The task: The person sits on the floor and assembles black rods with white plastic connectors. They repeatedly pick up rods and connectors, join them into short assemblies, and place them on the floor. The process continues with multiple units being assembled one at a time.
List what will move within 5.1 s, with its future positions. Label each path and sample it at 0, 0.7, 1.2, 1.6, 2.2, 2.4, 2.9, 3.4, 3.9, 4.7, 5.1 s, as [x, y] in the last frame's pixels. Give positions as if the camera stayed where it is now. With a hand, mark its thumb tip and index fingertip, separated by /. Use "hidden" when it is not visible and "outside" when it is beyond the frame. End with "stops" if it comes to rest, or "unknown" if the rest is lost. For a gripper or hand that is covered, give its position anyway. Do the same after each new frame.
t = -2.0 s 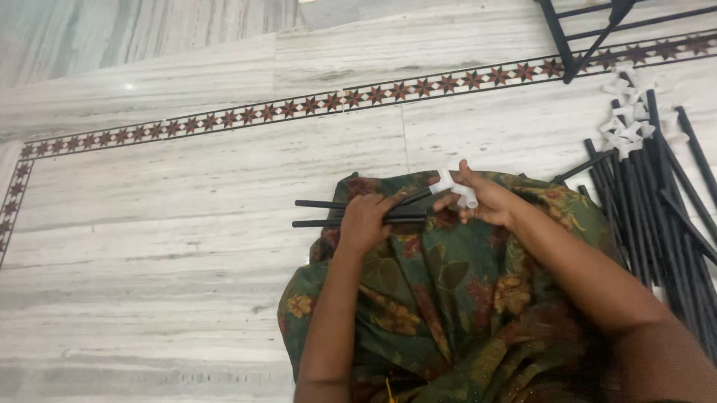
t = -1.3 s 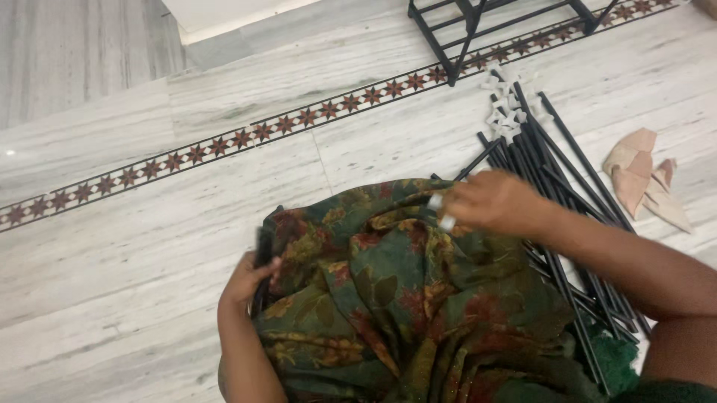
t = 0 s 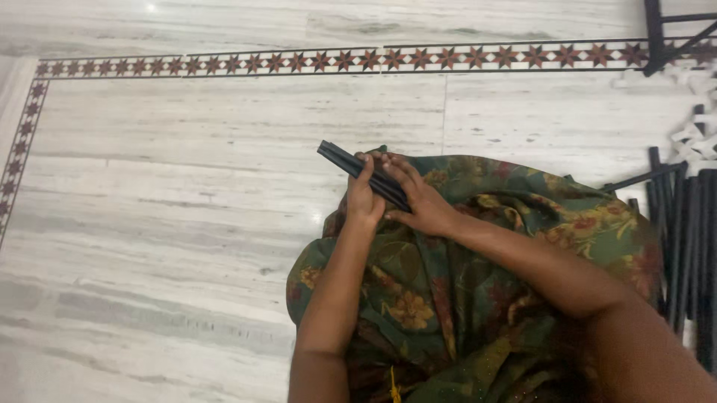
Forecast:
bunch of black rods: [365, 176] [599, 136] [641, 141] [628, 134] stops
medium black rod: [645, 177] [645, 177] outside outside outside [602, 160] [377, 117] [365, 94] [343, 90] [328, 117] [379, 137]
white plastic connector: hidden hidden hidden hidden hidden hidden [603, 46] [581, 44] [563, 42] [431, 146] [456, 119]
left hand: [367, 158]/[370, 156] [391, 177]/[384, 162] [404, 195]/[395, 178] [427, 221]/[421, 193] [461, 243]/[461, 228] [459, 210]/[450, 190] [387, 137]/[386, 130] [373, 126]/[373, 120] [354, 117]/[354, 106] [341, 115]/[347, 101] [392, 138]/[388, 123]
right hand: [388, 215]/[388, 163] [588, 147]/[600, 135] [633, 149]/[646, 142] outside/[712, 147] outside [532, 110]/[517, 94] [448, 121]/[443, 106] [591, 87]/[598, 50] [567, 60]/[566, 58] [445, 138]/[434, 147] [475, 110]/[453, 115]

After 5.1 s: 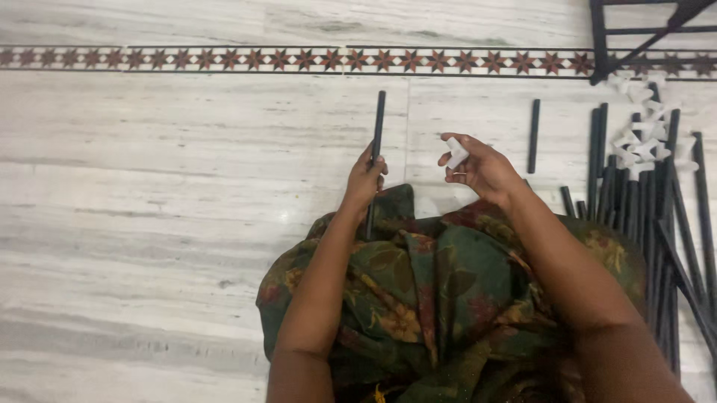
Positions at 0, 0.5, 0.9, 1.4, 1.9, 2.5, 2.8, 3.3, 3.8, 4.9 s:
medium black rod: [374, 166] [393, 171] [470, 137] [563, 139] stops
short black rod: [533, 135] [536, 137] [533, 87] [457, 123] [369, 127] [360, 125] [378, 129] [389, 134] [379, 121] [414, 132]
white plastic connector: [455, 153] [511, 136] [550, 124] [514, 150] [458, 155] [422, 139] [428, 146] [429, 143] [419, 155] [424, 164]
left hand: [382, 159]/[376, 143] [392, 188]/[382, 159] [468, 151]/[459, 125] [422, 145]/[440, 143] [389, 133]/[375, 119] [382, 130]/[367, 114] [400, 136]/[387, 117] [411, 137]/[403, 117] [402, 132]/[391, 110] [424, 146]/[419, 135]
right hand: [466, 137]/[444, 139] [530, 148]/[553, 152] [532, 106]/[523, 117] [474, 131]/[468, 148] [455, 140]/[442, 140] [430, 142]/[419, 151] [426, 147]/[415, 152] [437, 154]/[419, 151] [425, 158]/[416, 157] [420, 163]/[415, 154]

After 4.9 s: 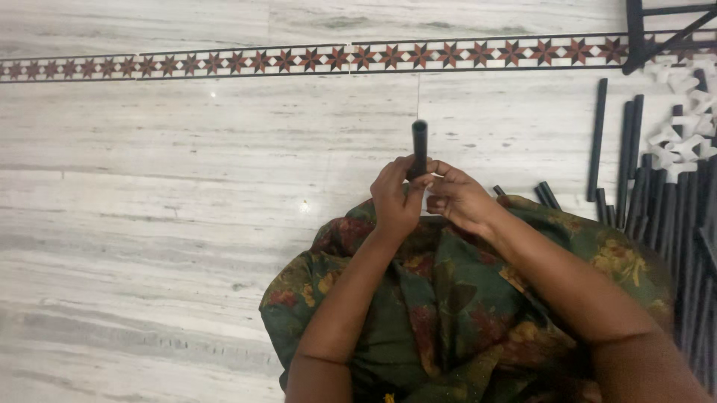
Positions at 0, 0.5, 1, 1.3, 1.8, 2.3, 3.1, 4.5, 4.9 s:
short black rod: [420, 151] [388, 137] [405, 134] [378, 145] [393, 140] [410, 149] [427, 156] [449, 165] [446, 167]
white plastic connector: [426, 199] [416, 195] [420, 186] [405, 190] [395, 215] hidden hidden hidden hidden
white plastic connector: hidden hidden hidden hidden [673, 163] [649, 141] [503, 112] [492, 120] [489, 120]
left hand: [429, 171]/[424, 157] [403, 158]/[402, 146] [408, 166]/[419, 155] [395, 160]/[394, 139] [400, 162]/[404, 148] [418, 170]/[419, 151] [418, 170]/[432, 161] [437, 177]/[449, 174] [438, 181]/[448, 177]
right hand: [427, 181]/[423, 171] [418, 182]/[410, 183] [418, 178]/[415, 167] [407, 186]/[411, 179] [661, 173]/[677, 161] [659, 141]/[664, 136] [506, 115]/[503, 89] [491, 120]/[492, 110] [479, 124]/[481, 114]

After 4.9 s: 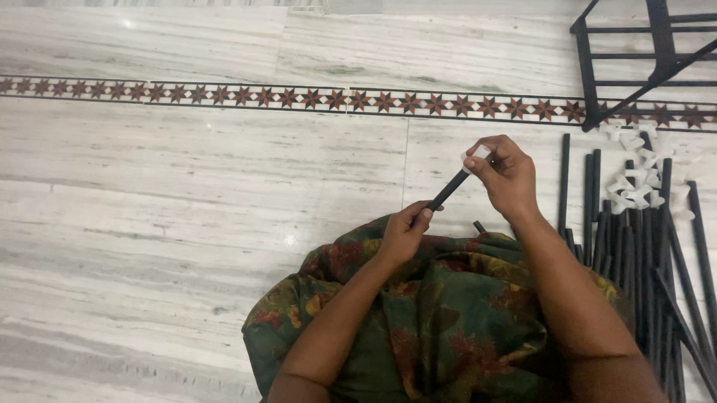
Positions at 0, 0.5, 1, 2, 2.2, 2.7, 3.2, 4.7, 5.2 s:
short black rod: [439, 198] [429, 205] [428, 212] [365, 177] [370, 180] [358, 166] [374, 177] [373, 177] [381, 183]
white plastic connector: hidden [407, 262] [412, 263] [388, 242] [395, 228] [385, 206] [401, 210] [400, 230] [400, 228]
white plastic connector: [476, 158] [454, 161] [450, 164] [344, 117] [345, 127] [336, 126] [352, 137] [345, 121] [361, 129]
left hand: [432, 209]/[440, 207] [424, 209]/[438, 210] [418, 210]/[438, 222] [355, 177]/[378, 174] [368, 178]/[380, 171] [362, 167]/[361, 157] [382, 177]/[374, 167] [368, 177]/[380, 160] [379, 183]/[390, 168]
right hand: [468, 160]/[470, 153] [445, 164]/[449, 161] [440, 170]/[439, 163] [395, 236]/[389, 209] [400, 221]/[395, 198] [555, 163]/[564, 150] [450, 224]/[454, 203] [408, 228]/[396, 222] [401, 233]/[395, 221]

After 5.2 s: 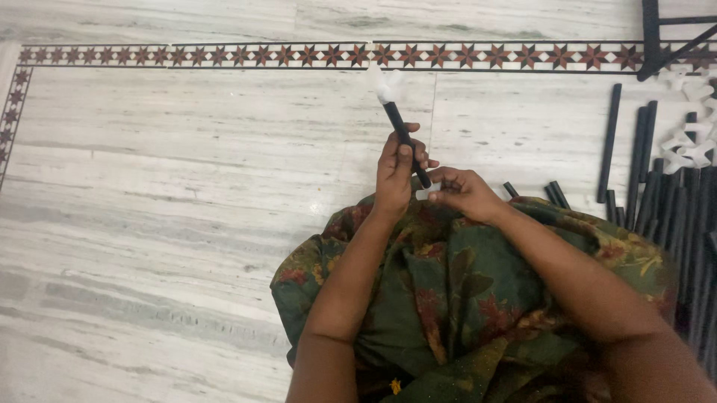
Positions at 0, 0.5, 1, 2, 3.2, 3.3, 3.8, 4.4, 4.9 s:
short black rod: [408, 144] [408, 153] [401, 158] [403, 168] [434, 197] [436, 194] [445, 179] [453, 190] [447, 184]
white plastic connector: [429, 191] [427, 191] [430, 194] [420, 197] hidden hidden hidden [433, 234] [437, 230]
white plastic connector: [384, 86] [391, 106] [372, 111] [388, 131] [442, 166] [460, 187] [485, 160] [484, 161] [472, 152]
left hand: [406, 145]/[417, 128] [404, 155]/[419, 141] [387, 157]/[407, 151] [392, 168]/[412, 163] [424, 184]/[443, 180] [432, 190]/[448, 185] [442, 178]/[442, 183] [444, 181]/[451, 205] [435, 179]/[448, 199]
right hand: [431, 197]/[424, 185] [428, 195]/[423, 178] [421, 202]/[441, 193] [427, 197]/[414, 181] [424, 205]/[421, 203] [426, 204]/[425, 202] [466, 181]/[495, 149] [479, 186]/[479, 160] [497, 162]/[483, 134]

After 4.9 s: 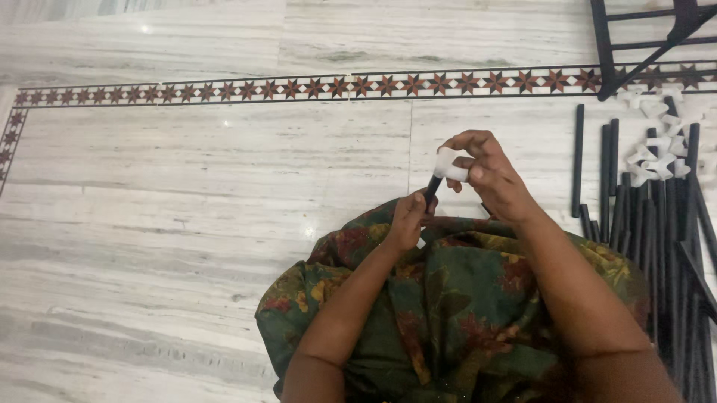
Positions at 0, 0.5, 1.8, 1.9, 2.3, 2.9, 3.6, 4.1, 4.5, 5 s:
short black rod: [429, 197] [426, 195] [384, 172] [390, 172] [379, 156] [370, 182] [390, 144] [353, 125] [364, 138] [355, 159]
white plastic connector: [421, 242] hidden [399, 204] [399, 203] [396, 203] [396, 214] [396, 172] [387, 173] [399, 187] [398, 203]
white plastic connector: [448, 166] [447, 166] [370, 129] [385, 130] [366, 101] [347, 140] [392, 108] [328, 78] [339, 88] [318, 108]
left hand: [417, 193]/[431, 212] [416, 193]/[430, 208] [379, 174]/[395, 172] [380, 174]/[399, 172] [372, 162]/[380, 144] [346, 145]/[347, 130] [397, 158]/[384, 138] [375, 148]/[381, 145] [387, 163]/[390, 161] [343, 163]/[363, 152]
right hand: [471, 175]/[458, 149] [446, 177]/[454, 163] [407, 205]/[403, 200] [406, 207]/[402, 202] [405, 206]/[405, 202] [398, 222]/[402, 216] [394, 173]/[397, 166] [386, 183]/[387, 168] [393, 195]/[396, 181] [391, 213]/[392, 200]

